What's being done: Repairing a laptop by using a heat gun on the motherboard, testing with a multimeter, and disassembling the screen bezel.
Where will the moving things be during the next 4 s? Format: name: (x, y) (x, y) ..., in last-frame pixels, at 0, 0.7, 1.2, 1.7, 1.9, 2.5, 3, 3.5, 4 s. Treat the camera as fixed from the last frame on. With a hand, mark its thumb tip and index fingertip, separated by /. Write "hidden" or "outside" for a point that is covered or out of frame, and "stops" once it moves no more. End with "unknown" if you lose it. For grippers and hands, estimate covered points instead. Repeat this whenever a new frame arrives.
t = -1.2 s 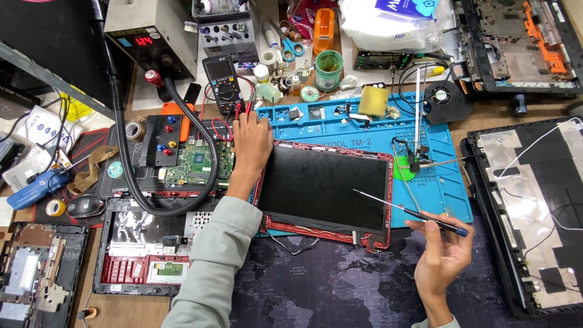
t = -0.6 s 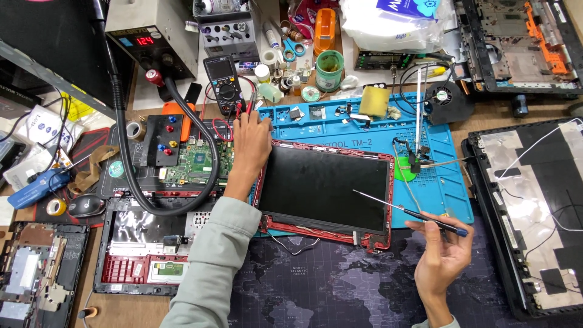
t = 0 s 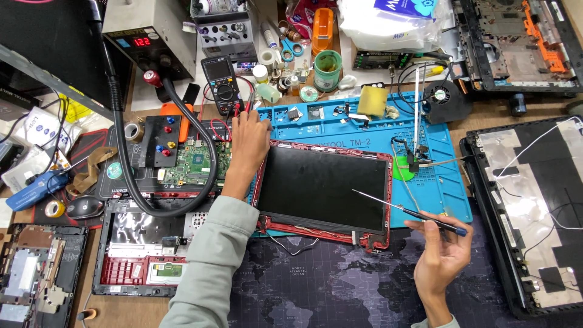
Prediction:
left hand: (266, 130)/(267, 128) (269, 126)/(268, 127) (285, 147)/(282, 149) (290, 156)/(287, 152) (290, 154)/(287, 150) (270, 127)/(270, 132) (267, 125)/(269, 126) (273, 127)/(272, 130) (271, 128)/(271, 132)

